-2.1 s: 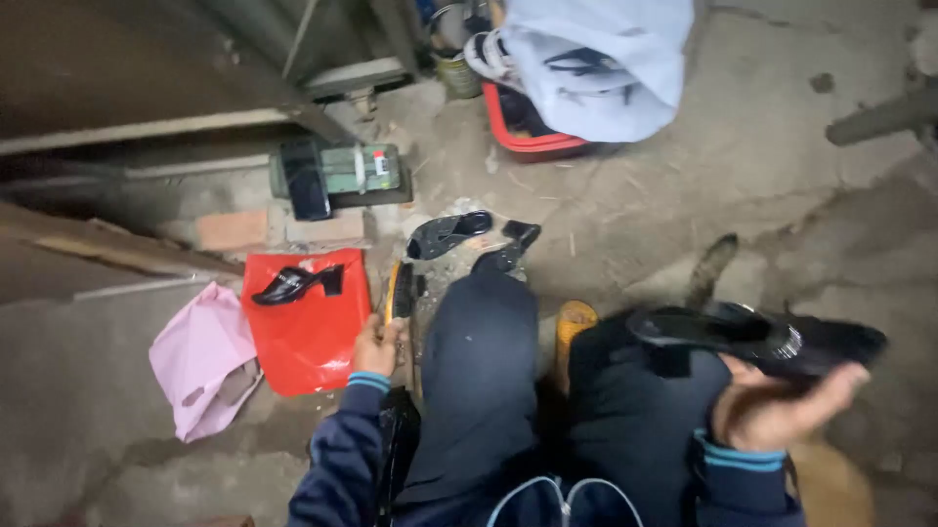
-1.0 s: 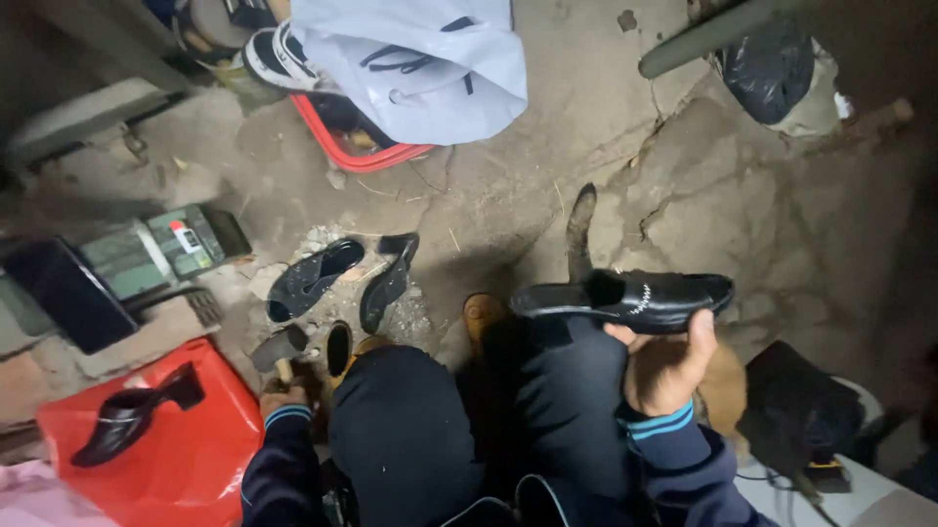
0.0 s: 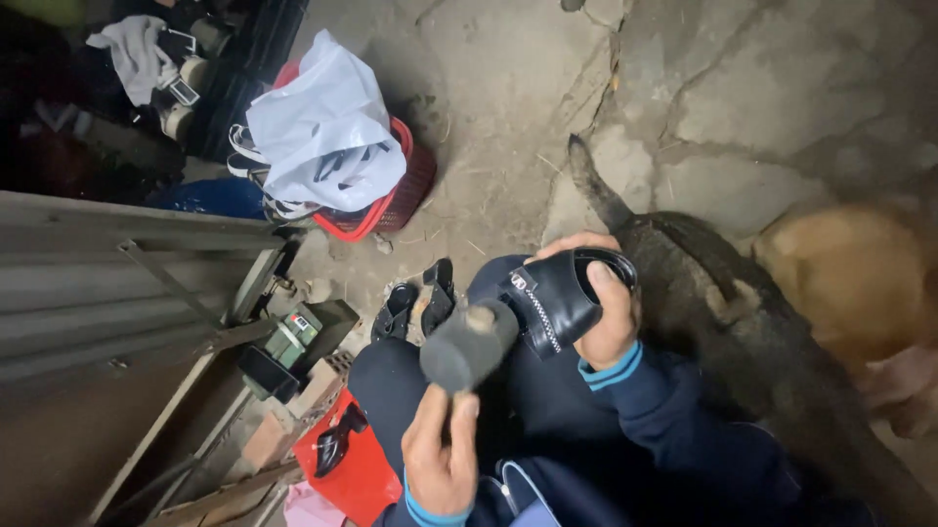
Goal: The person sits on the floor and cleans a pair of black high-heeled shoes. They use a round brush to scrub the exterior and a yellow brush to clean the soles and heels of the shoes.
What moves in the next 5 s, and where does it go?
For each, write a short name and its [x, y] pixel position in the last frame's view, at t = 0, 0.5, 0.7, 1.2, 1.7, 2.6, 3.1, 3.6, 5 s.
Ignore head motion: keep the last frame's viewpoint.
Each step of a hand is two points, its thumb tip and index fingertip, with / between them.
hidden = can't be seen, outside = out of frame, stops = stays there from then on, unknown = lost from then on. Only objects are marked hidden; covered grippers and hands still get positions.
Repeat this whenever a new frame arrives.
black heeled sandal with chain trim: [554, 300] [542, 294] [545, 291] [517, 278] [507, 292] [507, 294] [523, 291] [514, 299] [548, 324]
rubber mallet with wooden handle: [467, 351] [473, 362] [467, 365] [453, 357] [481, 366] [472, 387] [497, 373] [478, 358] [429, 290]
left hand: [463, 399]/[450, 435] [467, 411]/[453, 377] [466, 412]/[455, 387] [453, 404]/[436, 371] [477, 416]/[460, 381] [468, 418]/[468, 374] [492, 406]/[496, 424] [480, 390]/[468, 423] [432, 327]/[436, 315]
right hand: [593, 270]/[564, 248] [595, 247]/[556, 238] [600, 242]/[563, 234] [538, 202]/[505, 217] [499, 204]/[477, 247] [517, 361]/[540, 283] [562, 347]/[557, 291] [546, 359]/[546, 290] [588, 380]/[569, 310]

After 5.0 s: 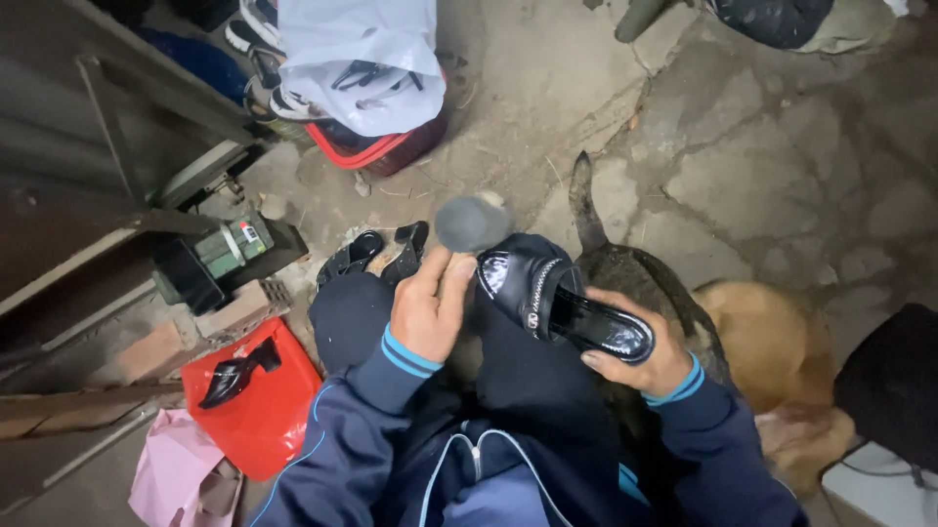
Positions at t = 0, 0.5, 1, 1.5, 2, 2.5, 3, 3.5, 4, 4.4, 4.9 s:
black heeled sandal with chain trim: [560, 303] [536, 294] [503, 264] [487, 253] [497, 259] [518, 268] [544, 273] [559, 285] [575, 304] [565, 306] [533, 295]
rubber mallet with wooden handle: [471, 230] [483, 235] [443, 263] [495, 294] [517, 364] [504, 367] [529, 345] [480, 308] [473, 277] [493, 246] [488, 240]
left hand: [465, 266]/[466, 257] [471, 268]/[475, 259] [440, 294]/[459, 302] [485, 322]/[477, 354] [503, 382]/[515, 356] [488, 386]/[499, 354] [500, 373]/[508, 335] [470, 337]/[480, 328] [472, 303]/[451, 270] [482, 277]/[470, 244] [481, 273]/[482, 272]
right hand: [582, 363]/[583, 297] [535, 334]/[548, 274] [518, 298]/[516, 255] [513, 303]/[514, 266] [517, 294]/[509, 251] [540, 307]/[544, 260] [560, 327]/[575, 275] [560, 335]/[581, 282] [584, 346]/[595, 301] [572, 350]/[587, 297] [545, 335]/[555, 288]

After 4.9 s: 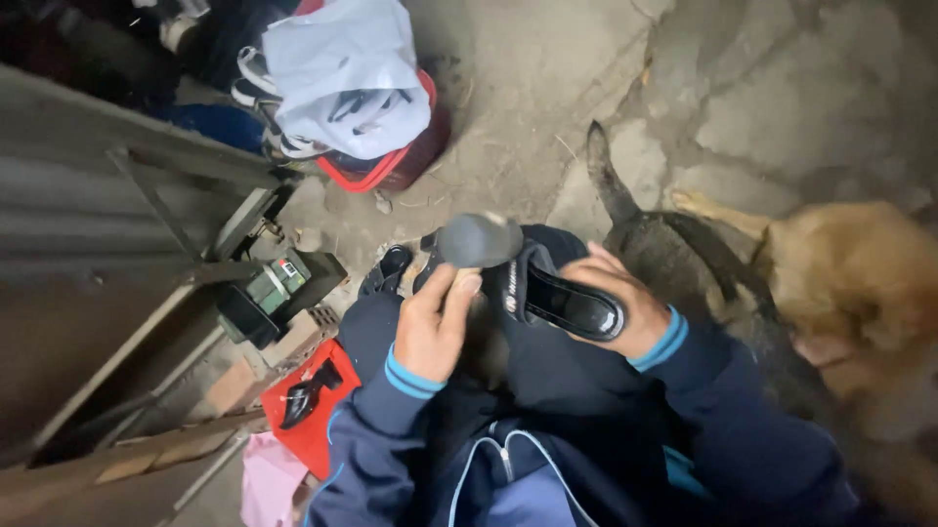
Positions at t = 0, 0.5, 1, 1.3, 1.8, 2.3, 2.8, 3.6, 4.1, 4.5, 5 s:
black heeled sandal with chain trim: [539, 291] [533, 286] [494, 265] [504, 265] [528, 274] [540, 279] [570, 283] [577, 290] [575, 294] [590, 304] [564, 261]
rubber mallet with wooden handle: [478, 246] [472, 262] [527, 343] [543, 345] [539, 343] [541, 335] [512, 308] [512, 250] [509, 272] [551, 289] [335, 320]
left hand: [476, 281]/[479, 279] [472, 303]/[481, 296] [514, 359]/[524, 351] [516, 366]/[515, 328] [518, 364]/[521, 342] [523, 362]/[518, 327] [501, 336]/[484, 314] [497, 284]/[477, 260] [497, 299]/[482, 277] [523, 332]/[510, 306] [306, 357]/[315, 339]
right hand: [558, 329]/[560, 280] [516, 308]/[524, 270] [524, 279]/[522, 266] [537, 299]/[532, 266] [554, 320]/[558, 277] [563, 322]/[572, 268] [584, 326]/[601, 270] [595, 324]/[601, 265] [588, 338]/[598, 271] [592, 337]/[605, 286] [585, 299]/[604, 276]

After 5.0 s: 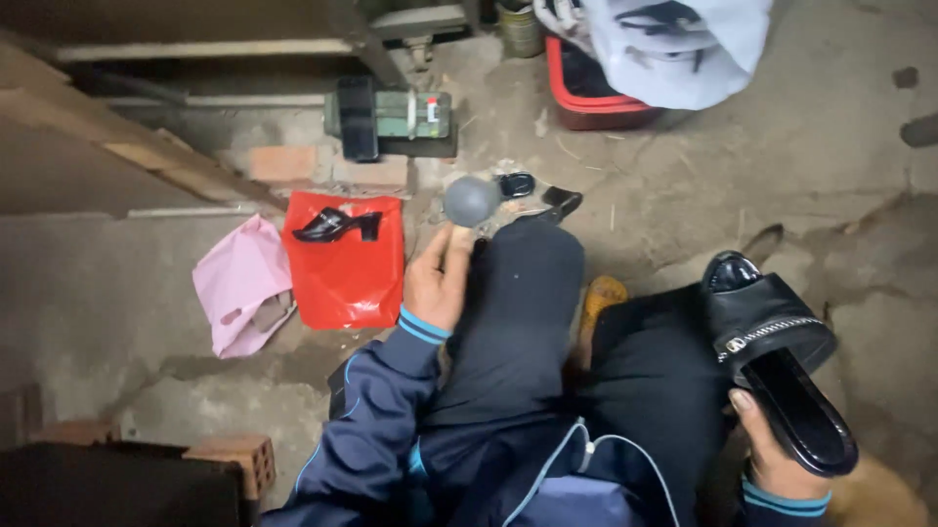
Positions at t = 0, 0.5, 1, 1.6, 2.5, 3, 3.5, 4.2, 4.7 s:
black heeled sandal with chain trim: [774, 359] [757, 310] [672, 254] [376, 242] [350, 243] stops
rubber mallet with wooden handle: [469, 206] [463, 271] [456, 265] stops
black studded cross-strap sandal: [506, 187] [506, 187] [506, 187] [506, 187] [506, 187] [485, 206] [545, 166] [770, 313] [808, 325]
left hand: [463, 234]/[464, 218] [457, 292]/[451, 277] [455, 272]/[451, 261] [395, 278]/[377, 297] [427, 285]/[412, 286] [444, 232]/[426, 231] [489, 157]/[494, 150] [445, 225]/[435, 217] [461, 306]/[444, 306]
right hand: [722, 388]/[755, 384] [729, 348]/[758, 344] [644, 315]/[700, 282] [422, 295]/[416, 242] [695, 298]/[716, 279] [691, 299]/[713, 285] [741, 255]/[732, 239] [819, 340]/[755, 349] [896, 333]/[812, 340]

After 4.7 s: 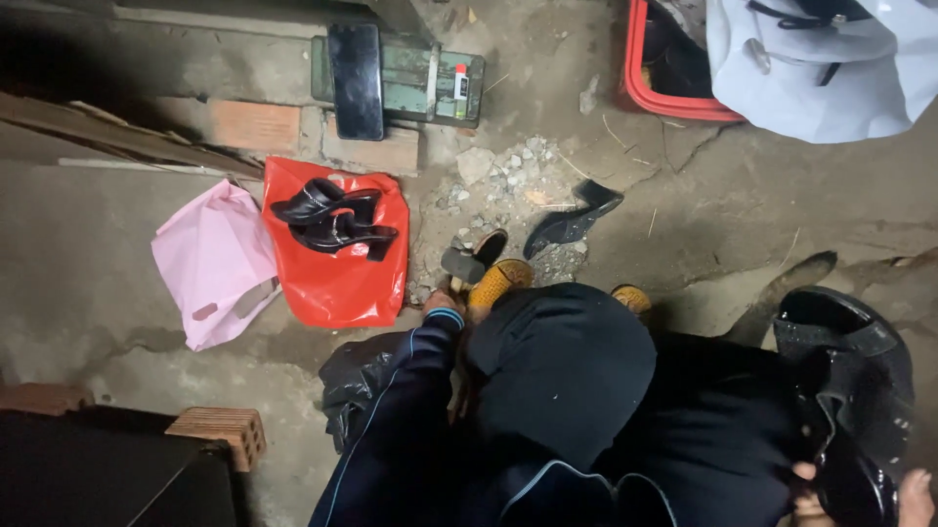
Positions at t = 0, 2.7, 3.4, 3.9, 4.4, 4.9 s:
yellow shoe brush: [491, 246] [495, 247] [496, 227] [658, 437] [710, 483] outside
black studded cross-strap sandal: [850, 403] [801, 475] [769, 457] [791, 479] [800, 468] [846, 497]
left hand: [461, 293]/[443, 288] [502, 257]/[483, 230] [498, 219]/[487, 214] [634, 404]/[626, 362] [642, 468]/[656, 403] outside
right hand: outside/[859, 434] outside [860, 485]/[816, 522] outside outside/[839, 524] outside

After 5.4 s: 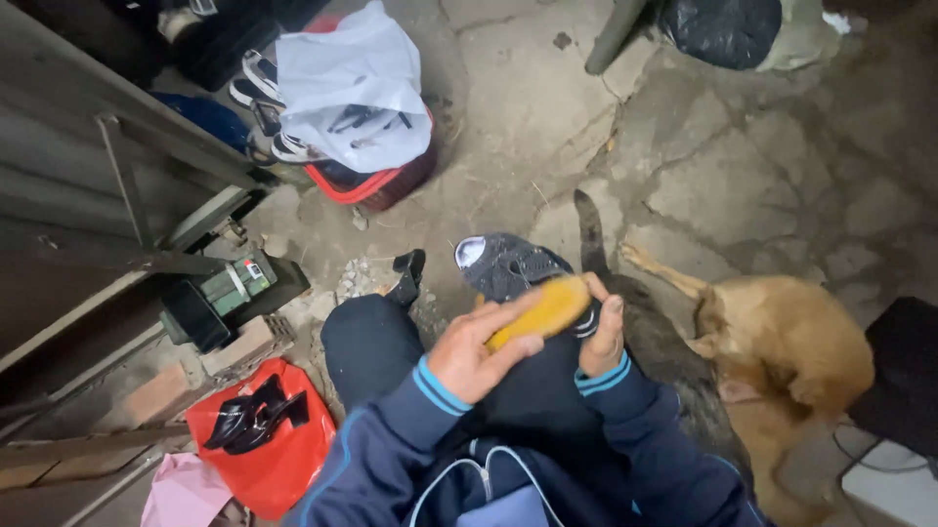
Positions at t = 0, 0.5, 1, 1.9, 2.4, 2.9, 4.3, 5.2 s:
yellow shoe brush: [539, 315] [569, 327] [465, 253] [448, 280] [460, 313] [471, 313] [459, 281] [479, 290]
black studded cross-strap sandal: [520, 274] [520, 274] [564, 301] [546, 302] [544, 312] [545, 312] [538, 319] [547, 308]
left hand: [538, 345]/[533, 304] [566, 362]/[560, 310] [473, 280]/[454, 242] [478, 304]/[450, 273] [475, 330]/[445, 290] [474, 334]/[450, 286] [463, 306]/[442, 258] [477, 318]/[458, 281]
right hand: [608, 298]/[557, 297] [628, 300]/[573, 287] [664, 318]/[603, 309] [661, 289]/[644, 277] [603, 319]/[576, 306] [570, 326]/[555, 312] [529, 327]/[515, 325] [476, 377]/[492, 310]

